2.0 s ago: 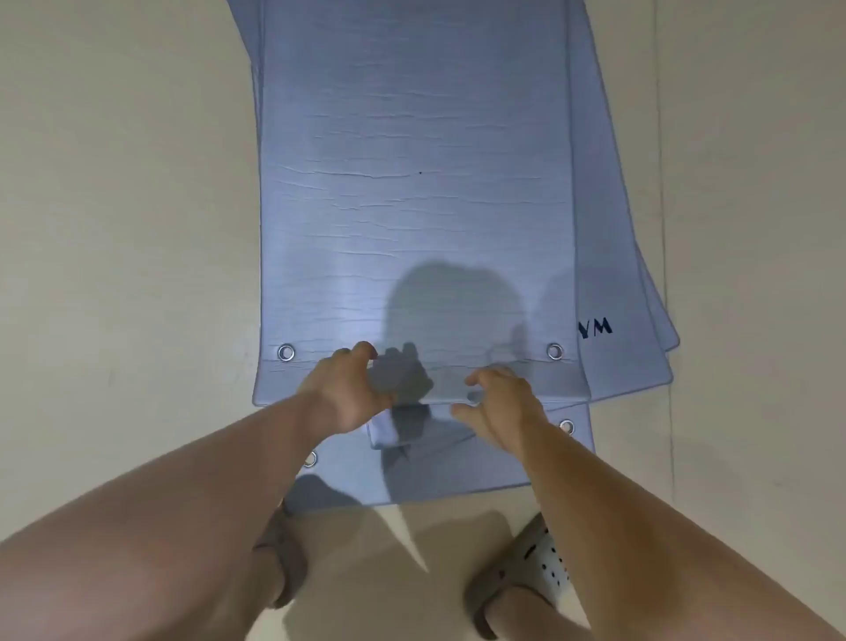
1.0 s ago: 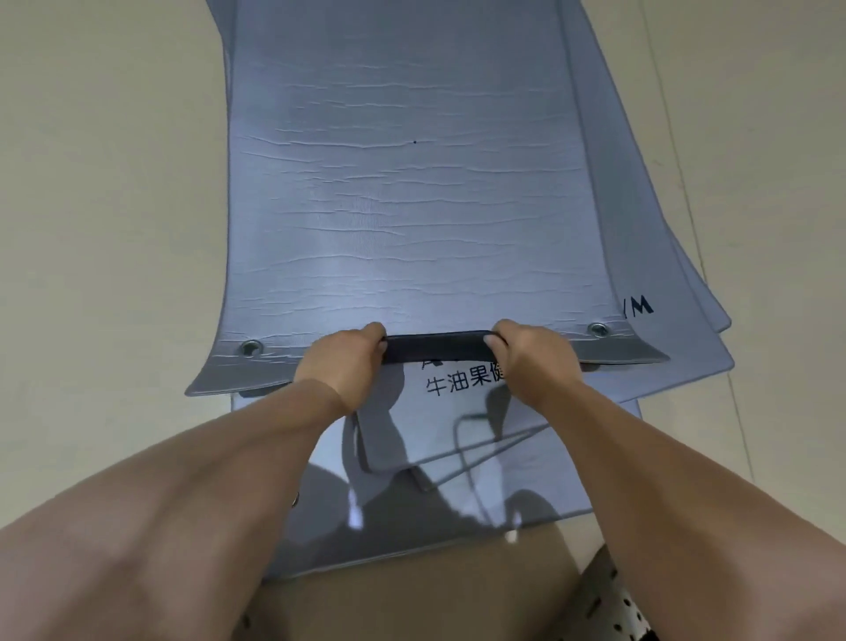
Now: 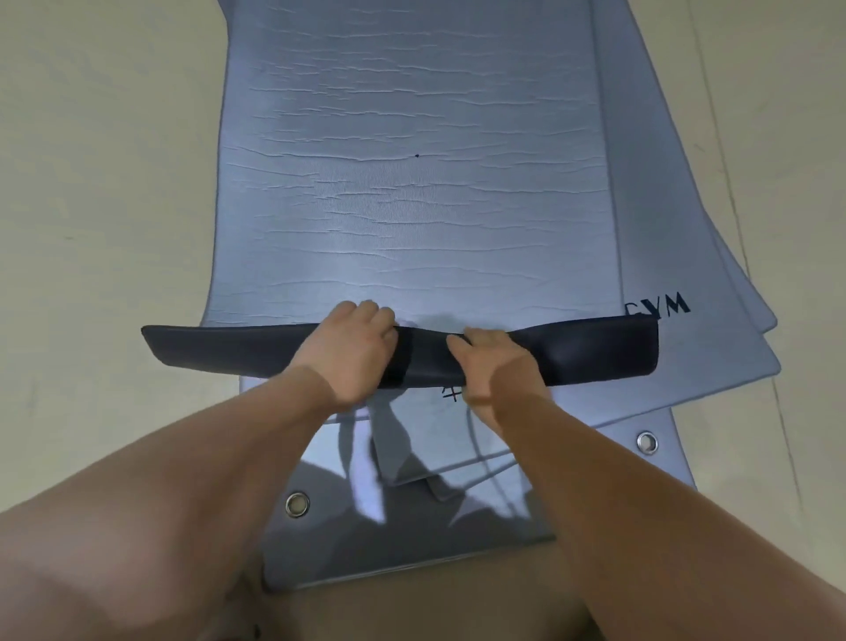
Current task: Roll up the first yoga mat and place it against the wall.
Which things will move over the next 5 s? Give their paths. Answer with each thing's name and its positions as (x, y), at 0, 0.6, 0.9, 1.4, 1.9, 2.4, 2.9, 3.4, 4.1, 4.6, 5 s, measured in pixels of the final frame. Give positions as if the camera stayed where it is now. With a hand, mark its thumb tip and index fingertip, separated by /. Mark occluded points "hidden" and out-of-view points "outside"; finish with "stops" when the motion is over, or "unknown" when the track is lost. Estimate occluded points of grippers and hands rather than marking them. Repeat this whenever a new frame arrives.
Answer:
grey-blue yoga mat with black underside: (412, 172) (409, 163) (408, 198) (408, 201) (411, 189) (415, 179) (409, 173) (407, 167) (410, 178) (413, 153) (413, 170)
left hand: (363, 363)/(370, 353) (365, 360)/(375, 323) (365, 383)/(365, 366) (357, 334)/(360, 325) (385, 359)/(383, 325) (393, 341)/(391, 304) (382, 328)/(396, 274) (394, 366)/(385, 282) (394, 298)/(397, 238) (398, 296)/(395, 201) (415, 347)/(383, 251)
right hand: (480, 376)/(454, 326) (467, 354)/(470, 340) (461, 368)/(460, 356) (474, 404)/(466, 341) (451, 374)/(447, 295) (456, 351)/(457, 329) (449, 370)/(458, 289) (454, 317)/(442, 282) (424, 365)/(467, 263) (451, 281)/(447, 184) (468, 289)/(428, 231)

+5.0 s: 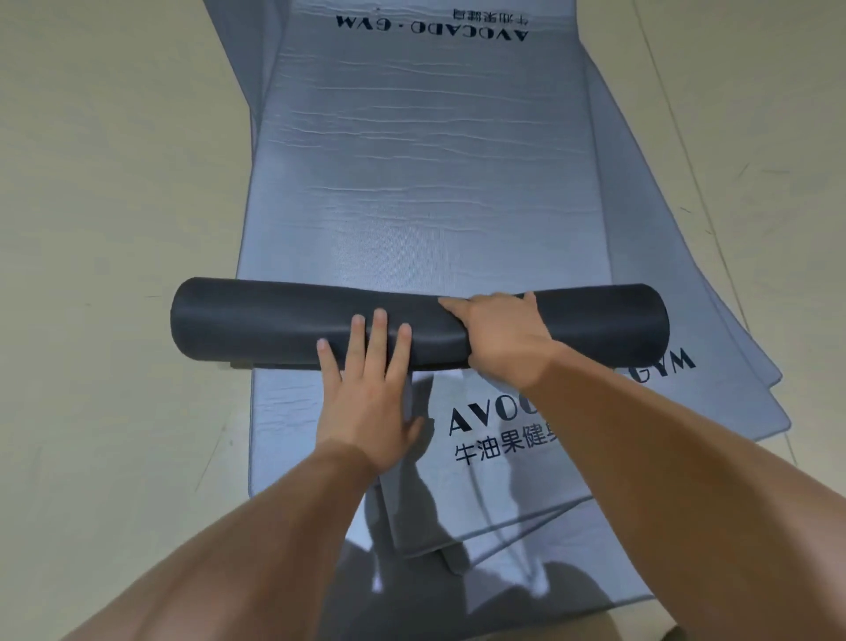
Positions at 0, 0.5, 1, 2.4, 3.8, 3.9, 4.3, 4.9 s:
grey-blue yoga mat with black underside: (423, 238) (429, 250) (429, 225) (467, 237) (491, 266) (489, 272) (491, 319) (493, 325)
left hand: (429, 411)/(398, 318) (446, 383)/(411, 268) (404, 360)/(391, 265) (466, 324)/(446, 218) (431, 318)/(469, 242) (428, 324)/(465, 247) (444, 364)/(472, 306) (471, 375)/(482, 287)
right hand: (480, 351)/(439, 295) (458, 406)/(477, 317) (474, 325)/(471, 234) (497, 326)/(491, 222) (529, 346)/(539, 247) (537, 343)/(537, 255) (548, 387)/(540, 304) (497, 414)/(544, 292)

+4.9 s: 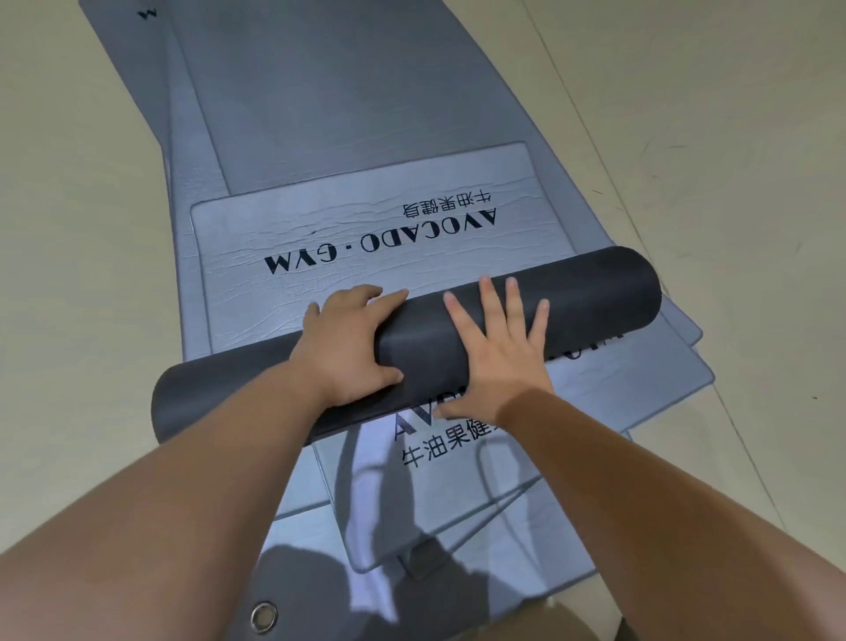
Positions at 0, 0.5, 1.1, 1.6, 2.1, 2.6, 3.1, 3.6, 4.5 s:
grey-blue yoga mat with black underside: (412, 324) (396, 287) (387, 271) (398, 332) (420, 277) (419, 244) (388, 330) (437, 327) hidden
left hand: (398, 376)/(398, 289) (426, 355)/(381, 252) (395, 354)/(356, 263) (402, 406)/(364, 291) (421, 312)/(398, 262) (401, 258)/(371, 233) (387, 305)/(392, 322) (423, 298)/(392, 303) unknown
right hand: (431, 411)/(455, 285) (450, 377)/(453, 266) (446, 309)/(427, 226) (412, 392)/(431, 294) (426, 334)/(457, 220) (446, 298)/(439, 190) (384, 357)/(415, 269) (424, 348)/(446, 285) unknown

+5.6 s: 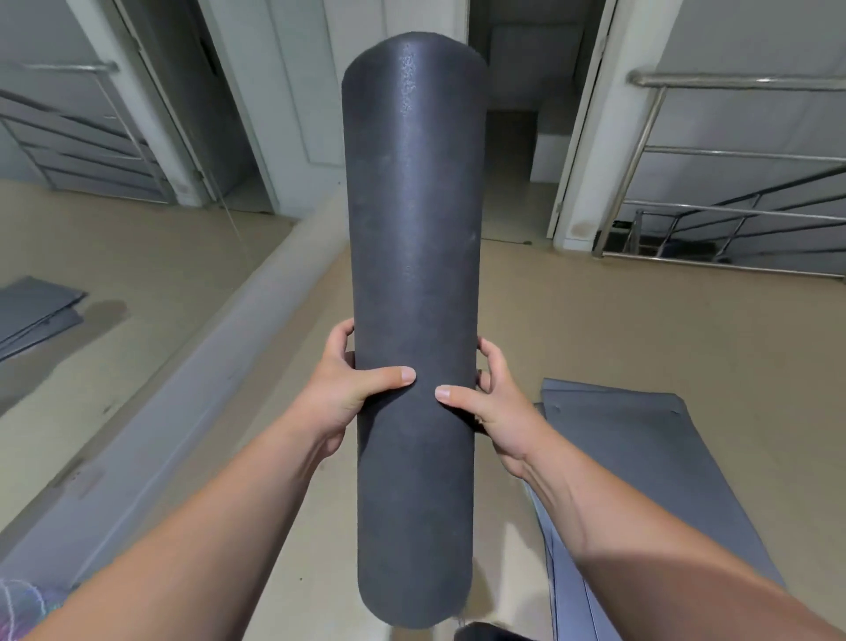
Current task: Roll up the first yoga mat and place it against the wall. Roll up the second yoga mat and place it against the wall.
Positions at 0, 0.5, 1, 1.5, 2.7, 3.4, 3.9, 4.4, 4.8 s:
grey-blue yoga mat with black underside: (415, 344) (354, 182) (335, 131) (350, 107) (367, 228) (356, 248) (349, 241) (348, 239) (354, 199)
left hand: (415, 380)/(380, 325) (347, 191)/(337, 179) (332, 140)/(326, 131) (346, 105)/(341, 109) (364, 224)/(364, 227) (352, 243)/(351, 240) (351, 235)/(350, 232) (352, 231)/(350, 229) (362, 199)/(361, 198)
right hand: (435, 396)/(464, 336) (362, 211)/(387, 193) (337, 142)/(359, 137) (357, 113)/(369, 115) (368, 229)/(378, 229) (355, 243)/(369, 246) (347, 241)/(361, 239) (352, 237)/(363, 236) (371, 201)/(382, 202)

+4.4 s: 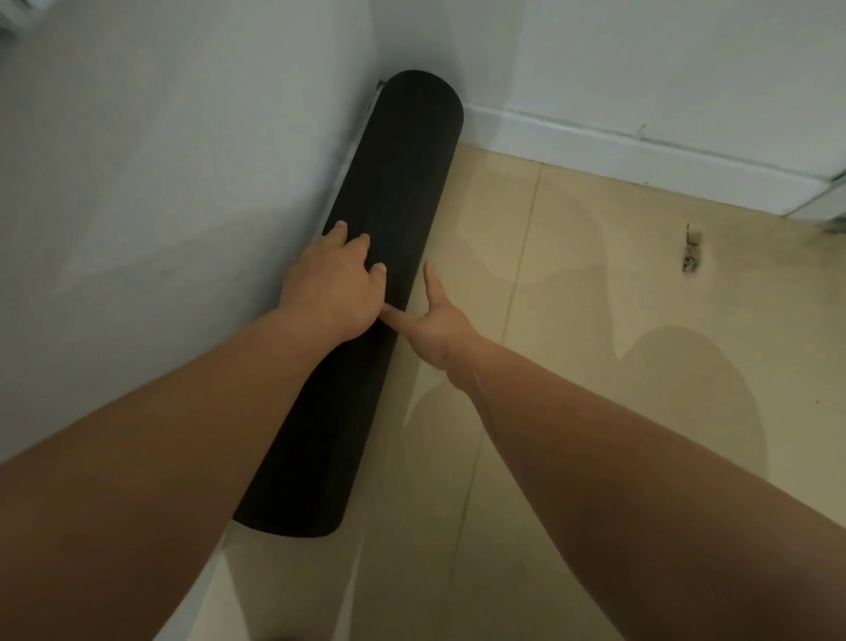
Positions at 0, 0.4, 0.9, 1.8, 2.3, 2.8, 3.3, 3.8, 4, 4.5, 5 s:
grey-blue yoga mat with black underside: (360, 304) (488, 113) (488, 113) hidden hidden hidden hidden hidden hidden hidden hidden
left hand: (379, 262)/(364, 229) (646, 132)/(555, 68) unknown
right hand: (380, 303)/(437, 262) (824, 191)/(814, 150) unknown

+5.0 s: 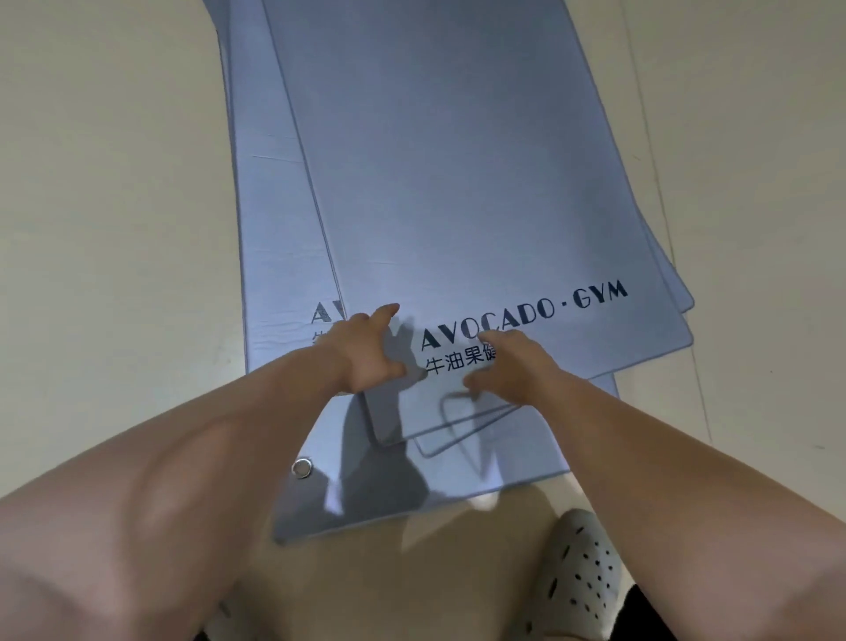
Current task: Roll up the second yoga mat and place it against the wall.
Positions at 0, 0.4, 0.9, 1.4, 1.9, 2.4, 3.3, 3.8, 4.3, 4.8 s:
grey-blue yoga mat with black underside: (456, 152) (461, 199) (423, 216) (420, 221) (413, 215) (414, 220) (406, 226) (401, 238) stops
left hand: (406, 365)/(391, 302) (428, 424)/(416, 367) (395, 403)/(390, 381) (362, 392)/(356, 386) (343, 340)/(331, 344) (351, 357)/(368, 341) (365, 385)/(378, 352) (356, 362)/(359, 350) (355, 348)/(352, 339) (373, 389)/(366, 347)
right hand: (462, 378)/(480, 332) (496, 406)/(480, 346) (393, 395)/(398, 389) (452, 380)/(474, 384) (436, 357)/(447, 343) (469, 413)/(461, 359) (466, 375)/(437, 363) (445, 375)/(440, 347) (438, 390)/(437, 332) (445, 367)/(441, 352)

